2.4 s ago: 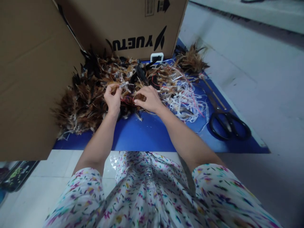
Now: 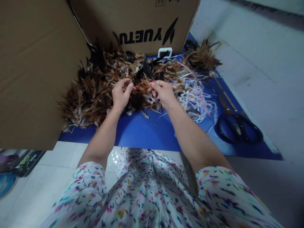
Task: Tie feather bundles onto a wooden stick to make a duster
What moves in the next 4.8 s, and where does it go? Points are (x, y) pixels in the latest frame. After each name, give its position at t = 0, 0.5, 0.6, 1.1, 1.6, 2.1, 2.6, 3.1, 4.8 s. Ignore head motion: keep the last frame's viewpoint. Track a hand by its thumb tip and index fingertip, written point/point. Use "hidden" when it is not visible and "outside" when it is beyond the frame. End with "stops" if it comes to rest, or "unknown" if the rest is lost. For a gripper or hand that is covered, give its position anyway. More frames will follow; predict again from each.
red plastic string: (146, 84) (149, 76) (154, 73) (167, 65) (176, 61) (147, 78) (153, 66) (227, 8) (170, 99)
left hand: (133, 84)/(131, 81) (139, 95)/(136, 83) (137, 96)/(136, 85) (134, 89)/(137, 87) (148, 107)/(153, 103) (152, 99)/(149, 95) (145, 98)/(144, 100) (137, 92)/(136, 94) (120, 82)/(122, 80)
right hand: (149, 80)/(150, 87) (160, 68)/(156, 79) (166, 65)/(160, 76) (184, 62)/(169, 71) (190, 58)/(175, 68) (147, 83)/(147, 87) (158, 66)/(156, 72) (243, 23)/(238, 19) (170, 115)/(165, 107)

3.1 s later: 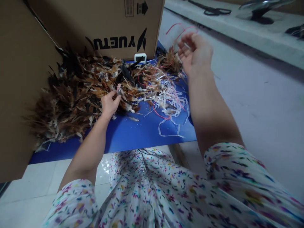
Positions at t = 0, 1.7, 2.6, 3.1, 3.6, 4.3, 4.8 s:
red plastic string: (180, 27) (151, 101) stops
left hand: (119, 96)/(119, 98) (100, 88)/(102, 86) (97, 84)/(98, 83) (100, 86)/(102, 86) unknown
right hand: (192, 38)/(188, 35) (152, 115)/(147, 108) (117, 121)/(115, 118) (123, 110)/(122, 111) (140, 109)/(137, 109) (141, 106)/(138, 106) (139, 109)/(135, 109)

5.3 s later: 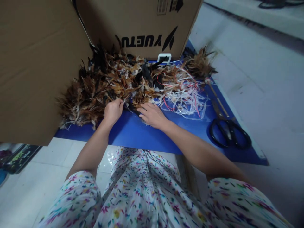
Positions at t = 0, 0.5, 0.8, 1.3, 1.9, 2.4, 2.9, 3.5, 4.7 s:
bunch of black feathers: (133, 108) (124, 79) (112, 75) (109, 72) (106, 69) (111, 67) (112, 64) (111, 64) (146, 75)
left hand: (122, 104)/(123, 104) (117, 97)/(117, 97) (110, 92)/(110, 93) (106, 90)/(107, 92) (106, 90)/(107, 93) (107, 90)/(108, 93) (108, 91)/(109, 94) (108, 90)/(108, 93) (142, 92)/(141, 95)
right hand: (140, 115)/(136, 111) (143, 112)/(140, 110) (144, 109)/(143, 104) (120, 116)/(120, 117) (119, 115)/(122, 115) (121, 113)/(121, 114) (125, 121)/(123, 123) (124, 123)/(124, 125) (159, 82)/(157, 84)

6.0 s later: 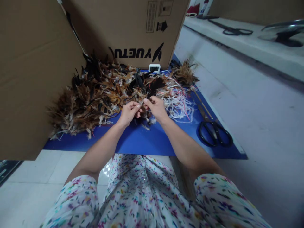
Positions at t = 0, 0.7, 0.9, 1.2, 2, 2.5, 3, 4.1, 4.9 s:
bunch of black feathers: (153, 89) (153, 90) (153, 90) (134, 77) (127, 77) (130, 77) (130, 78) (121, 81) (124, 81)
broad black feather: hidden hidden hidden (141, 84) (141, 84) (157, 74) (152, 78) (152, 93) (152, 93)
left hand: (143, 104)/(140, 107) (142, 108)/(145, 111) (141, 107)/(143, 110) (133, 98)/(133, 101) (130, 97)/(131, 100) (130, 97)/(132, 100) (136, 97)/(135, 102) (132, 94)/(132, 99) (134, 95)/(133, 100)
right hand: (142, 98)/(148, 103) (143, 99)/(147, 104) (145, 98)/(147, 101) (154, 94)/(155, 95) (149, 94)/(147, 94) (152, 89)/(154, 91) (150, 94)/(154, 93) (144, 110)/(146, 106) (169, 90)/(167, 90)

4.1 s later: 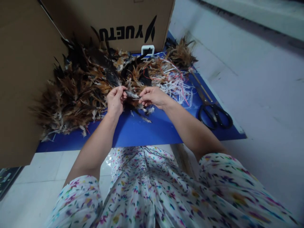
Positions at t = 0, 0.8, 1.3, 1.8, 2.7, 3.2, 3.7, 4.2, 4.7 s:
bunch of black feathers: (108, 68) (112, 68) (118, 66) (122, 68) (131, 67) (127, 66) (133, 69) (142, 63) (140, 63)
left hand: (123, 83)/(125, 89) (126, 84)/(126, 90) (131, 86)/(131, 91) (132, 87)/(130, 92) (137, 90)/(136, 94) (136, 90)/(135, 96) (141, 96)/(137, 99) (139, 94)/(136, 98) (138, 95)/(138, 98)
right hand: (140, 100)/(141, 96) (164, 75)/(163, 75) (135, 102)/(135, 102) (138, 95)/(141, 95) (136, 98)/(140, 96) (141, 92)/(140, 89) (135, 87)/(142, 91) (145, 75)/(144, 80) (145, 76)/(143, 79)

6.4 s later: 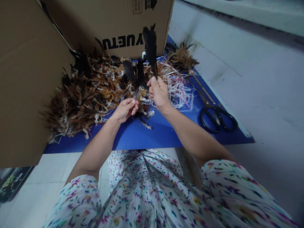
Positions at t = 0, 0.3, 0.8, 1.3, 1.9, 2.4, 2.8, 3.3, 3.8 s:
bunch of black feathers: (143, 65) (135, 69) (132, 70) (139, 66) (143, 67) (144, 67) (143, 66) (141, 67) (137, 70)
left hand: (140, 99)/(137, 104) (136, 96)/(134, 101) (135, 95)/(134, 100) (137, 95)/(135, 101) stops
right hand: (153, 73)/(148, 85) (146, 78)/(146, 88) (137, 91)/(140, 92) (138, 89)/(143, 92) (139, 85)/(144, 89) (138, 85)/(145, 90) (137, 88)/(145, 93) (135, 90)/(144, 95) (136, 88)/(143, 95)

